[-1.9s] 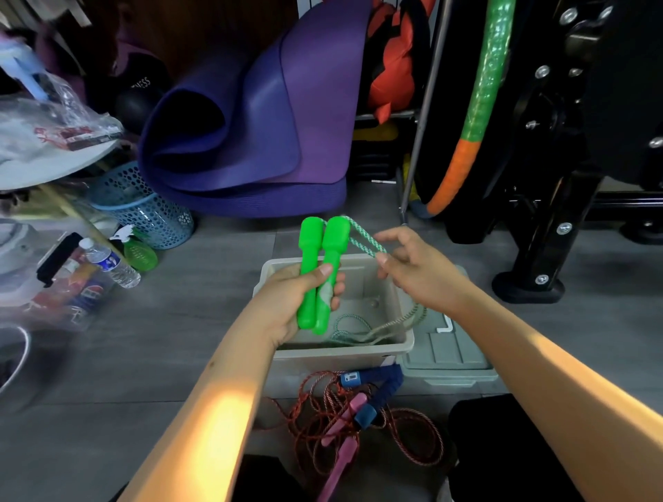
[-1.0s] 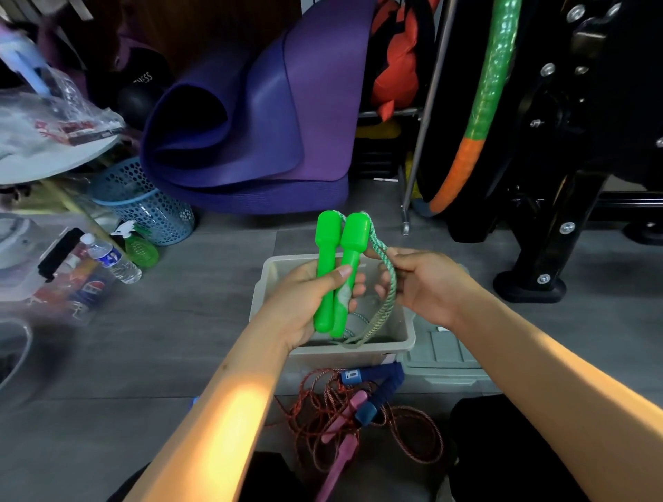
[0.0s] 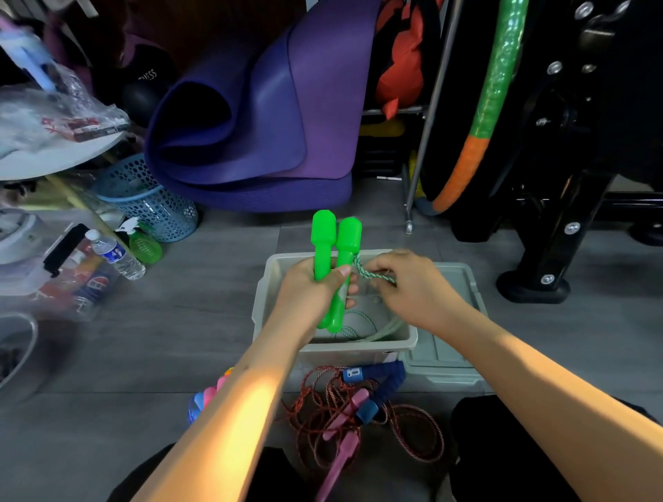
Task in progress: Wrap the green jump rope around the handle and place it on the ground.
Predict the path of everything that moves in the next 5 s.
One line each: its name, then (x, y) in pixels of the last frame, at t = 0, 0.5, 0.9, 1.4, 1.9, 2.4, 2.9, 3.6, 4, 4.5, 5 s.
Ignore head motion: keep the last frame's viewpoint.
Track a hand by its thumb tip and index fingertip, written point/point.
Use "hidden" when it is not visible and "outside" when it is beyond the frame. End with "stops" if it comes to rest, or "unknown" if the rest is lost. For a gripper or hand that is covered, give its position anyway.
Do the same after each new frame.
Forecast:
green jump rope: (336, 261) (362, 321) (377, 334) (363, 310) (334, 264) (362, 303) (380, 326) (337, 264) (334, 264) (379, 332) (374, 320)
left hand: (348, 267)/(351, 262) (360, 328)/(359, 334) (385, 336)/(362, 354) (367, 319)/(350, 336) (340, 265)/(335, 274) (366, 322)/(358, 318) (388, 349)/(377, 343) (338, 270)/(337, 261) (337, 266)/(332, 268) (377, 348)/(378, 331) (380, 331)/(376, 280)
right hand: (372, 276)/(361, 272) (358, 304)/(349, 295) (362, 318)/(365, 294) (368, 266)/(349, 286) (353, 288)/(365, 307) (354, 302)/(367, 294) (357, 300)/(374, 285) (353, 274)/(356, 303) (356, 281)/(363, 286) (359, 319)/(374, 292) (368, 281)/(366, 292)

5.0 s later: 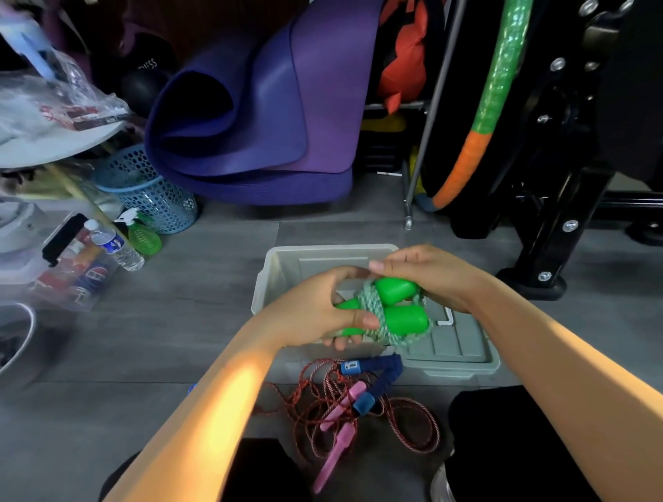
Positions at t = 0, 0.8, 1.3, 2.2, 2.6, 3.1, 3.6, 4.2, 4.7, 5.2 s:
green jump rope: (374, 311) (347, 260) (348, 255) (346, 274) (388, 340) (372, 327) (352, 276) (350, 257) (331, 269) (375, 337)
left hand: (380, 321)/(377, 272) (352, 269)/(357, 269) (354, 283)/(361, 296) (347, 298)/(341, 307) (369, 358)/(361, 364) (351, 350)/(343, 353) (344, 298)/(344, 309) (351, 278)/(348, 294) (333, 287)/(323, 300) (363, 348)/(347, 358)
right hand: (369, 272)/(367, 283) (360, 259)/(379, 280) (366, 248)/(386, 275) (352, 292)/(356, 287) (361, 326)/(372, 296) (371, 282)/(363, 301) (382, 266)/(347, 267) (356, 269)/(358, 290) (358, 288)/(362, 273) (358, 326)/(362, 292)

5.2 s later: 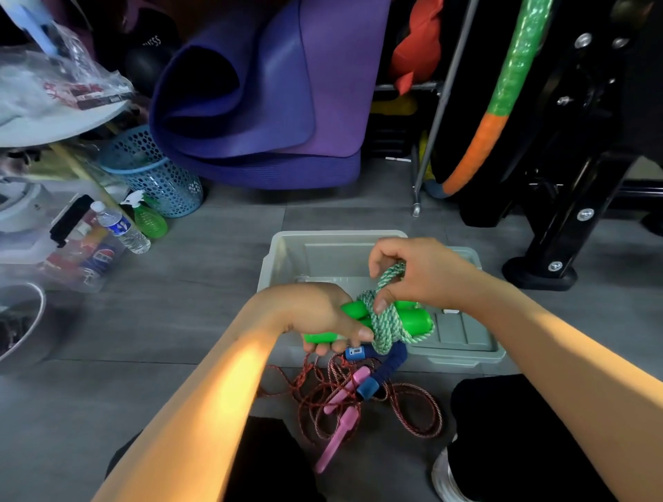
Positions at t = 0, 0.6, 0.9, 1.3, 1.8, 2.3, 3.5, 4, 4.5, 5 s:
green jump rope: (383, 322) (372, 312) (367, 297) (361, 262) (362, 248) (357, 239) (373, 292) (368, 264) (365, 234) (367, 235)
left hand: (370, 333)/(354, 342) (373, 318)/(350, 332) (365, 295)/(351, 321) (356, 262)/(347, 296) (353, 249)/(356, 218) (349, 236)/(354, 232) (367, 300)/(378, 256) (355, 266)/(362, 235) (356, 235)/(360, 218) (361, 235)/(350, 207)
right hand: (366, 310)/(371, 276) (366, 275)/(349, 279) (376, 265)/(349, 264) (395, 258)/(361, 258) (372, 257)/(357, 258) (363, 250)/(363, 275) (382, 253)/(370, 254) (383, 261)/(367, 232) (377, 245)/(376, 258) (379, 239)/(382, 261)

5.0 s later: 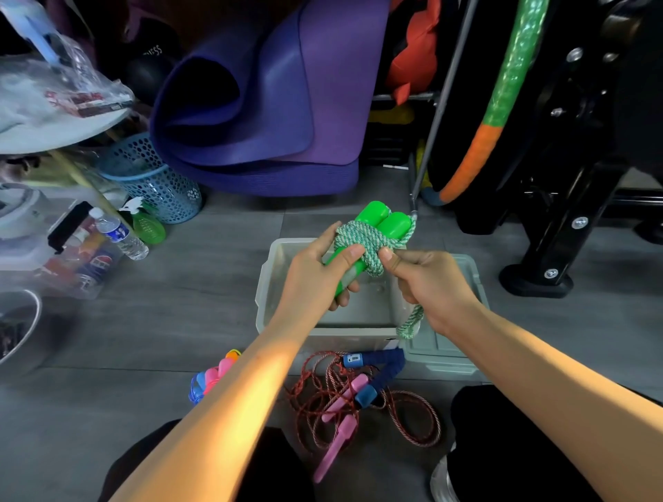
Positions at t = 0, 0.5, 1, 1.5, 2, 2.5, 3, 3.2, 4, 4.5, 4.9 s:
green jump rope: (366, 244) (352, 247) (369, 257) (377, 270) (383, 268) (381, 273) (365, 281) (363, 279) (378, 261) stops
left hand: (360, 244)/(349, 217) (350, 249)/(337, 221) (366, 263)/(358, 226) (378, 280)/(368, 236) (384, 275)/(368, 232) (374, 253)/(380, 263) (364, 248)/(368, 268) (348, 259)/(359, 269) (358, 238)/(367, 253) (353, 249)/(349, 258) (352, 249)/(348, 256)
right hand: (377, 249)/(380, 270) (382, 255)/(380, 246) (379, 247)/(389, 225) (380, 256)/(373, 233) (383, 245)/(388, 238) (384, 244)/(382, 253) (367, 264)/(349, 230) (367, 269)/(351, 235) (374, 245)/(370, 240) (370, 247)/(367, 241) (375, 250)/(368, 235)

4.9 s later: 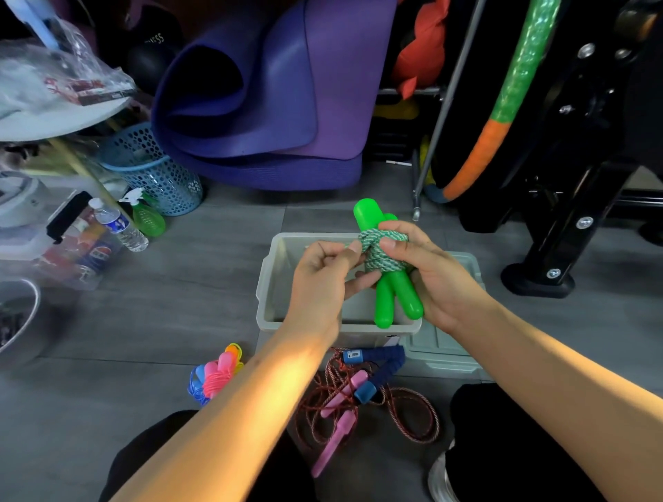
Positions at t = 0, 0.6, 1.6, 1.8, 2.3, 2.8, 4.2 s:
green jump rope: (381, 255) (375, 259) (370, 260) (377, 258) (378, 261) (374, 265) (366, 274)
left hand: (357, 244)/(354, 251) (365, 247)/(358, 252) (360, 255)/(355, 251) (364, 246)/(361, 241) (365, 249)/(365, 249) (360, 259)/(353, 261) (359, 259)/(355, 251)
right hand: (382, 245)/(375, 230) (374, 233)/(368, 230) (367, 242)/(357, 235) (375, 231)/(361, 234) (373, 237)/(365, 238) (365, 243)/(364, 237) (363, 242)/(367, 236)

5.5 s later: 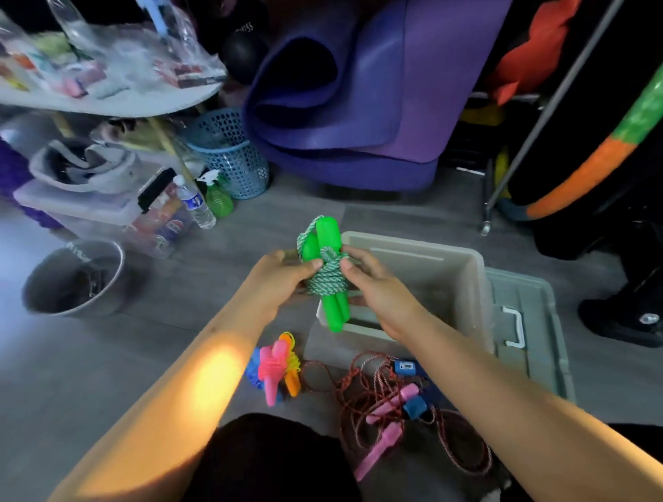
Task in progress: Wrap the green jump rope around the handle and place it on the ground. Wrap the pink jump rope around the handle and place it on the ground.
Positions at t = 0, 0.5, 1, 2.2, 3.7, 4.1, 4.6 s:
green jump rope: (328, 273) (280, 332) (303, 335) (313, 346) stops
pink jump rope: (390, 422) (390, 422) (390, 422) (386, 430) (401, 321) (389, 295) (444, 311)
left hand: (321, 264)/(317, 258) (279, 336)/(269, 327) (302, 350)/(298, 339) (380, 457)/(386, 445) (417, 327)/(414, 331) (404, 264)/(409, 279) (479, 295)/(474, 288)
right hand: (338, 261)/(335, 248) (291, 339)/(294, 333) (310, 351)/(316, 342) (394, 418)/(396, 420) (422, 308)/(420, 331) (490, 325)/(508, 352) (479, 305)/(479, 327)

